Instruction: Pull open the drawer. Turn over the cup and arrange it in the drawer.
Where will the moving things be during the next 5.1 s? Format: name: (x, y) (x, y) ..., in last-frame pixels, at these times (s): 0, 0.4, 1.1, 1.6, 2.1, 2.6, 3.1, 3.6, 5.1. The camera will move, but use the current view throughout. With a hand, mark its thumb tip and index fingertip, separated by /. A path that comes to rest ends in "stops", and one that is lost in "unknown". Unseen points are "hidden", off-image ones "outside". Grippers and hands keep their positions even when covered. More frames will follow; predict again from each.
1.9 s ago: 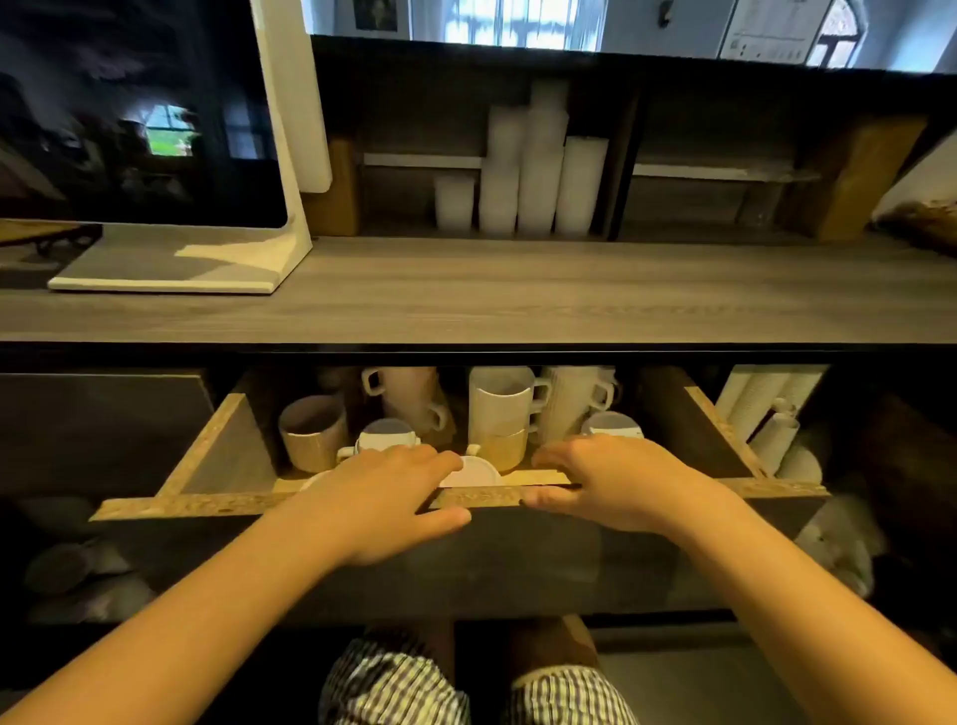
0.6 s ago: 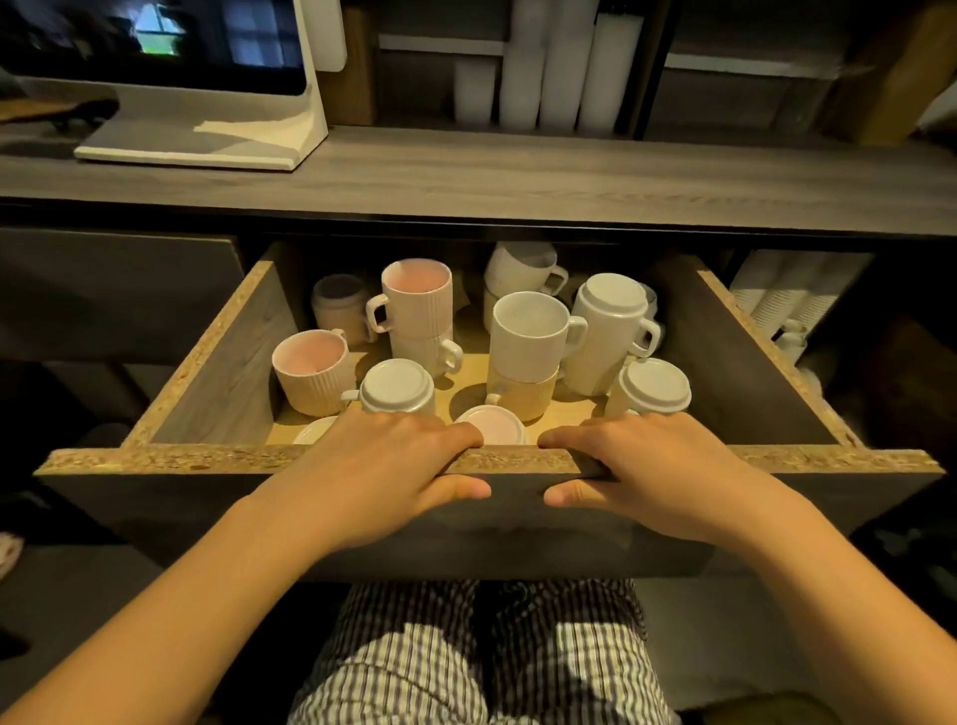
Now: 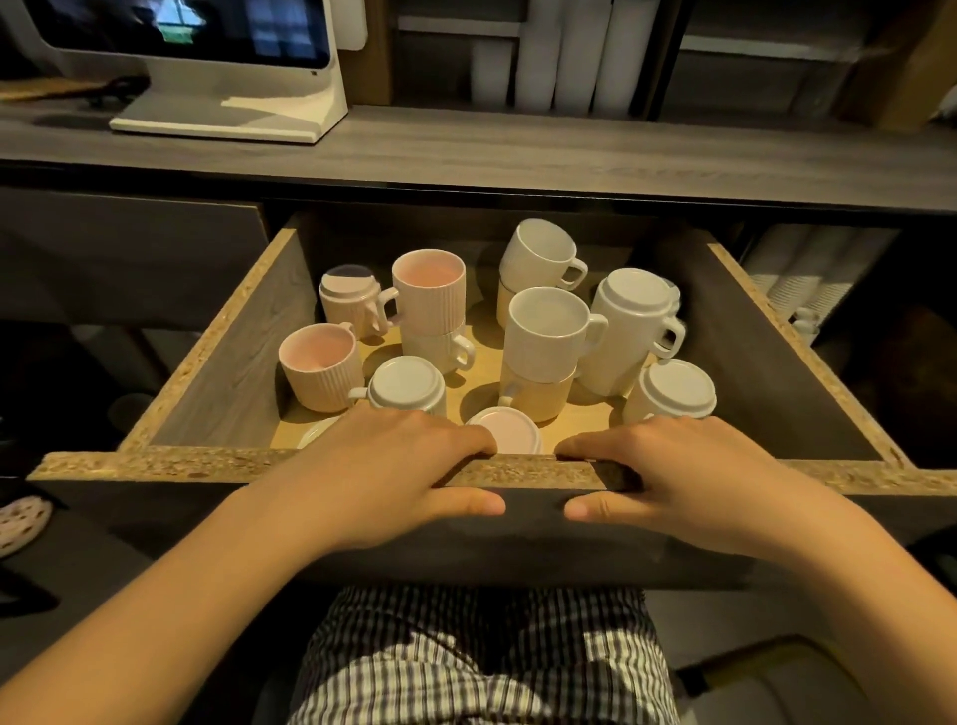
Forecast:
wooden drawer: (493, 426) (483, 409) stops
pink ribbed mug: (429, 288) (429, 288) (429, 288) (437, 335) (440, 341) (426, 328) (449, 285) (442, 288) hidden
pink ribbed mug: (351, 300) (351, 300) (351, 300) (351, 300) (351, 300) (351, 300) (367, 311) (369, 322) (390, 250)
left hand: (524, 492)/(526, 439) (490, 369)/(499, 351) (402, 259)/(409, 231) (409, 287)/(423, 247) (408, 300)/(418, 262) (400, 296)/(408, 269) (377, 293)/(383, 250) (365, 305)/(374, 259) (377, 264)/(361, 178)
right hand: (552, 498)/(522, 438) (504, 355)/(492, 345) (438, 256)/(435, 245) (405, 292)/(417, 253) (413, 314)/(405, 259) (397, 312)/(389, 259) (430, 270)/(430, 218) (421, 278)/(433, 243) (397, 237)/(394, 204)

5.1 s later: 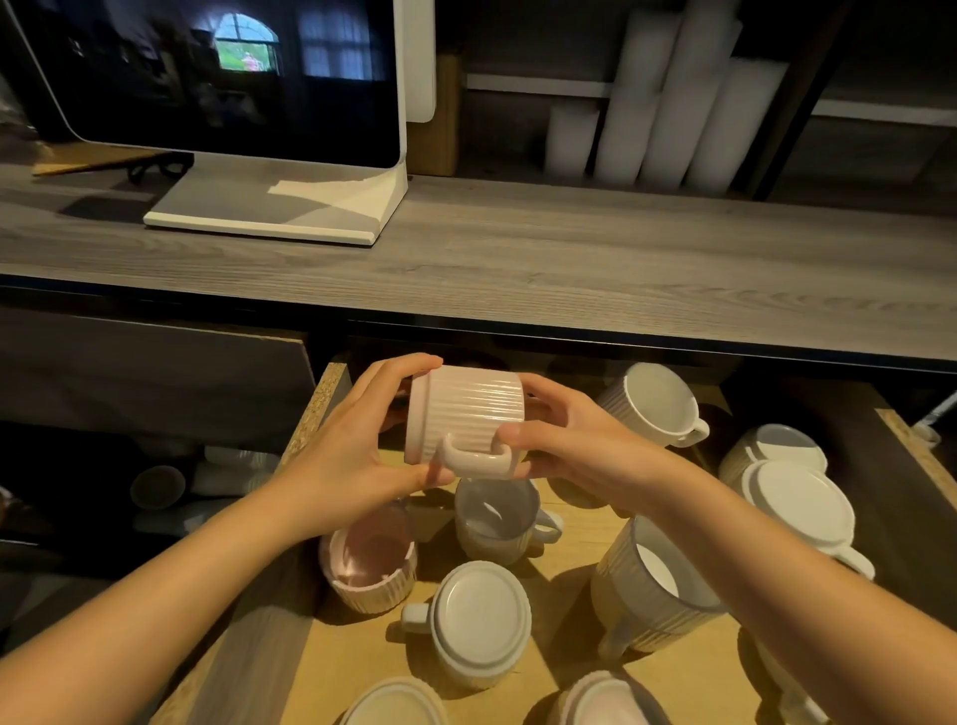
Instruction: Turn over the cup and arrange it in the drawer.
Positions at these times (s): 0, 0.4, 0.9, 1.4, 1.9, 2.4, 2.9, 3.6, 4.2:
pink ribbed mug: (467, 419) (444, 417) (404, 418) (414, 416) stops
white ribbed mug: (652, 405) (652, 405) (652, 405) (652, 405) (652, 405) (659, 411) (698, 407) (786, 395) (751, 414)
left hand: (460, 475)/(448, 368) (405, 454)/(421, 372) (381, 441)/(383, 374) (396, 428)/(407, 380) (566, 447)/(574, 386) (647, 451)/(629, 371) (682, 463)/(658, 359) (644, 448)/(646, 389) (621, 462)/(609, 421)
right hand: (488, 437)/(482, 379) (434, 437)/(459, 356) (389, 436)/(403, 385) (422, 421)/(428, 375) (653, 421)/(651, 372) (638, 440)/(655, 379) (686, 421)/(677, 385) (744, 405)/(755, 326) (701, 424)/(731, 358)

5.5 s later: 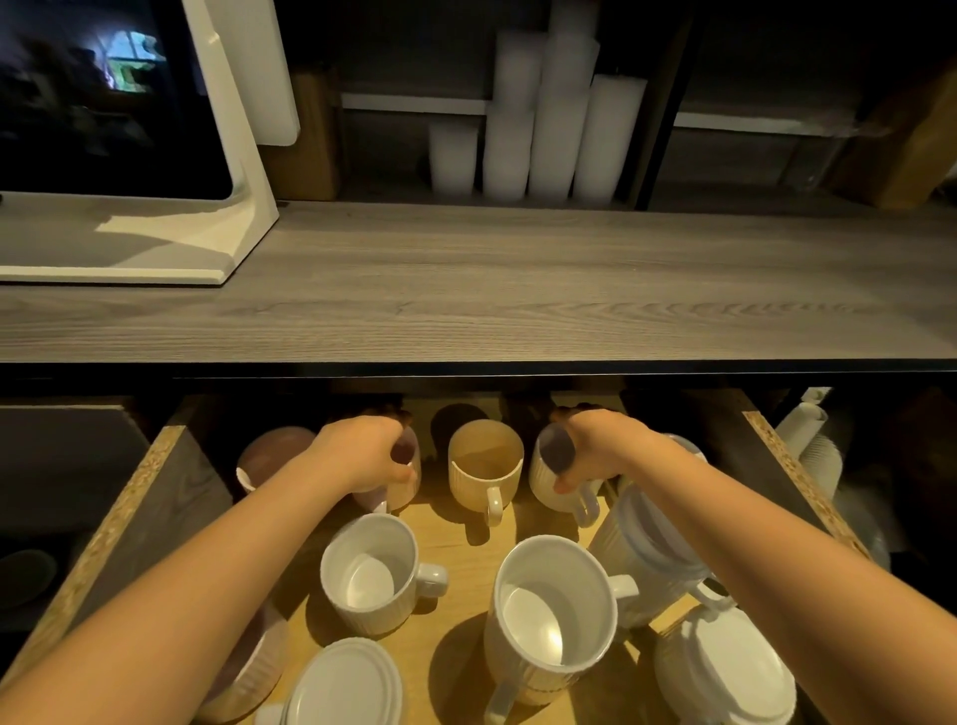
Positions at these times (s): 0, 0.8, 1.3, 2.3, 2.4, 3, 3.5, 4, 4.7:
white ribbed mug: (562, 468) (609, 457) (639, 481) (639, 481) (639, 481) (639, 481) (639, 481) (592, 463) (583, 455)
white ribbed mug: (680, 453) (666, 465) (672, 465) (711, 381) (723, 378) (739, 390) (748, 420) (675, 459) (649, 454)
left hand: (417, 462)/(406, 441) (590, 475)/(581, 425) (608, 462)/(617, 412) (729, 440)/(711, 302) (759, 441)/(729, 301) (745, 447)/(759, 326) (642, 447)/(651, 387) (576, 490)/(564, 445) (571, 475)/(559, 450)
right hand: (549, 484)/(548, 434) (660, 483)/(635, 423) (670, 492)/(661, 409) (774, 372)/(729, 325) (751, 352)/(720, 330) (780, 353)/(732, 344) (742, 450)/(753, 337) (676, 490)/(668, 410) (641, 466)/(650, 425)

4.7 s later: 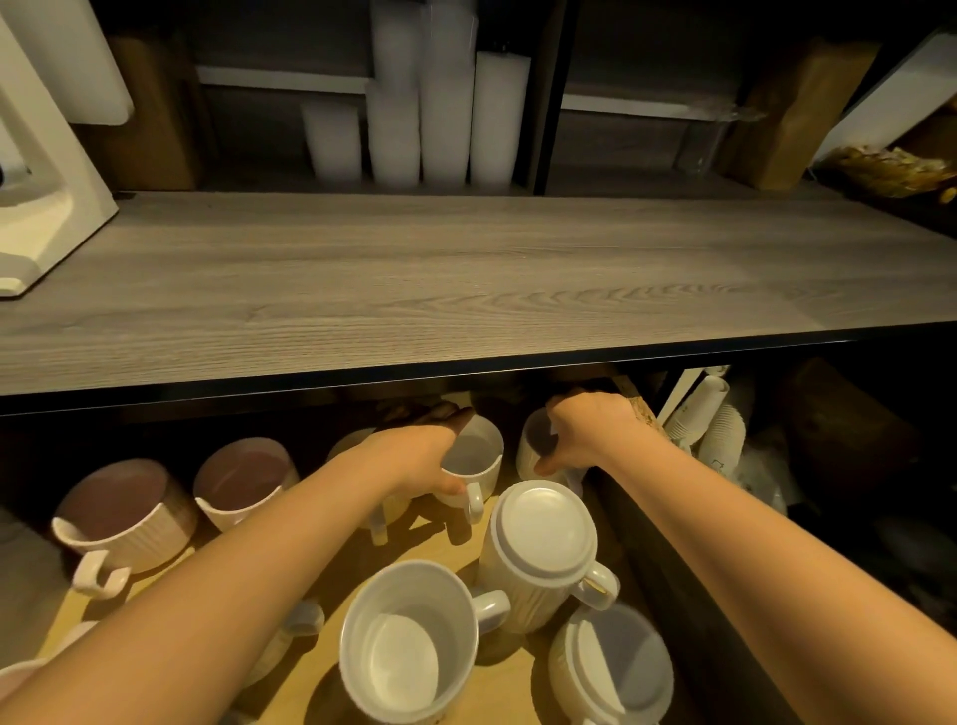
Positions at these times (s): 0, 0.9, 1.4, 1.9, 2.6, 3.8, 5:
pink ribbed mug: hidden outside outside outside outside (49, 679) (63, 687)
white ribbed mug: (272, 643) (272, 643) (233, 622) (238, 623) (262, 608) (223, 646) (221, 627)
left hand: (465, 480)/(455, 453) (256, 593)/(287, 510) outside/(99, 617) outside/(118, 647) outside/(69, 616) (84, 668)/(61, 612) (122, 631)/(110, 555)
right hand: (536, 462)/(546, 418) (313, 547)/(306, 491) (217, 634)/(195, 566) (201, 655)/(206, 577) (203, 614)/(257, 554) (164, 653)/(239, 570) (195, 600)/(240, 520)

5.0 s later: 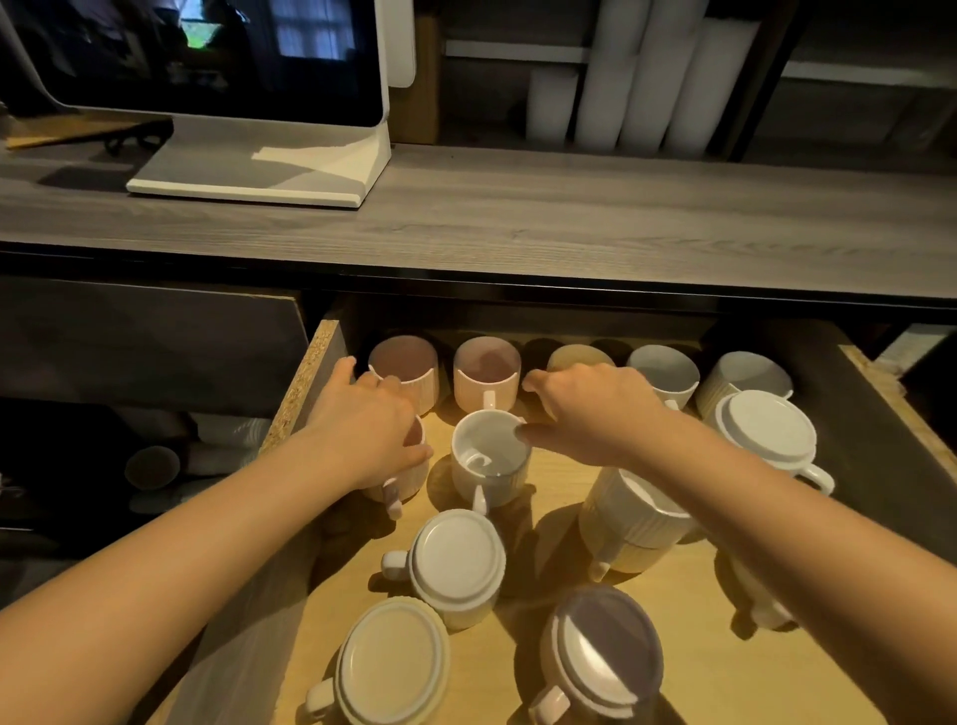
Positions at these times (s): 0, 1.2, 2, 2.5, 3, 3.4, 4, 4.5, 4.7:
pink ribbed mug: (396, 463) (381, 444) stops
white ribbed mug: (490, 456) (490, 456) (490, 456) (490, 456) (508, 467) (505, 460) (513, 460) (552, 445) (552, 445)
white ribbed mug: (646, 504) (717, 487) (918, 535) (873, 497) (652, 420) (603, 460) (587, 466) (646, 464) (646, 464)
yellow ribbed mug: (621, 543) (621, 543) (637, 528) (654, 556) stops
left hand: (441, 433)/(421, 388) (639, 507)/(626, 446) (656, 556)/(667, 457) (674, 583)/(662, 500) (538, 469)/(540, 387) (527, 473)/(527, 393) (536, 467)/(529, 393) (652, 444)/(669, 369) (682, 435)/(699, 362)
right hand: (502, 416)/(518, 376) (660, 525)/(609, 418) (792, 549)/(762, 424) (752, 504)/(737, 379) (594, 431)/(618, 358) (568, 471)/(577, 414) (566, 482)/(556, 420) (727, 432)/(712, 360) (742, 456)/(729, 362)

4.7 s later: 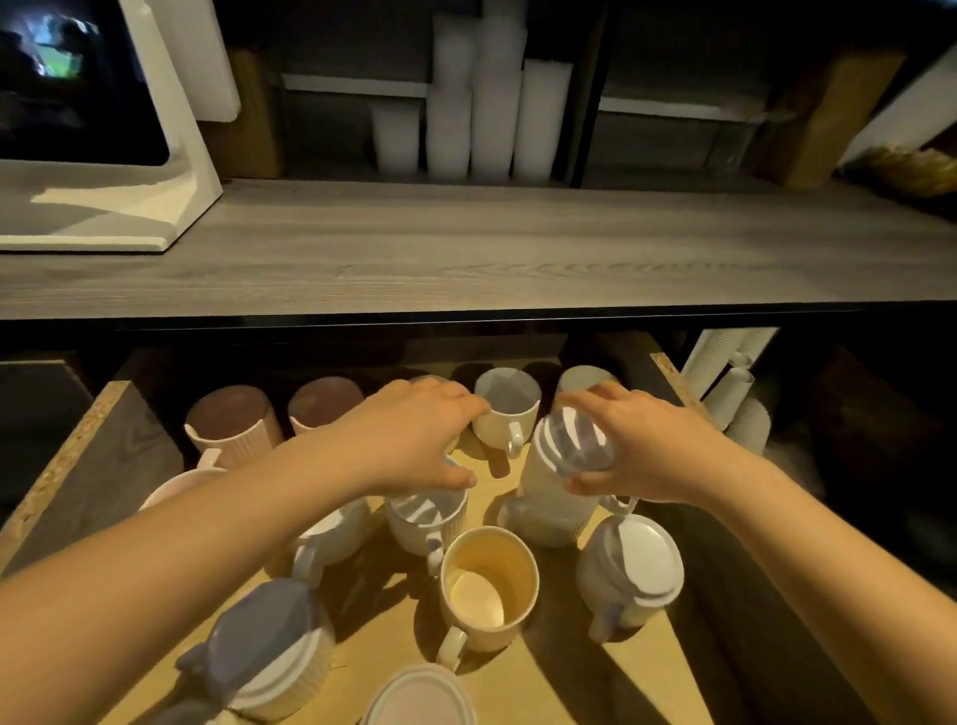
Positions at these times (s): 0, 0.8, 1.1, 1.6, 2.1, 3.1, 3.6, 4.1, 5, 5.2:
white ribbed mug: (574, 453) (593, 402) (568, 417) (586, 418) (610, 425) (627, 453) (614, 485) (612, 486) (624, 498) (624, 498)
white ribbed mug: (550, 513) (550, 513) (550, 513) (550, 513) (550, 513) (547, 501) (542, 498) (541, 502) (540, 420) (556, 425)
left hand: (494, 464)/(510, 386) (574, 476)/(552, 359) (577, 475)/(562, 358) (586, 477)/(579, 365) (617, 486)/(608, 379) (579, 511)/(558, 442) (572, 506)/(544, 437) (565, 519)/(559, 446) (541, 442)/(518, 381) (498, 454)/(493, 389)
right hand: (553, 476)/(542, 383) (603, 396)/(589, 357) (579, 402)/(565, 362) (606, 391)/(568, 398) (587, 461)/(586, 363) (602, 460)/(611, 387) (598, 495)/(605, 445) (598, 486)/(597, 433) (575, 456)/(561, 365) (559, 461)/(562, 368)

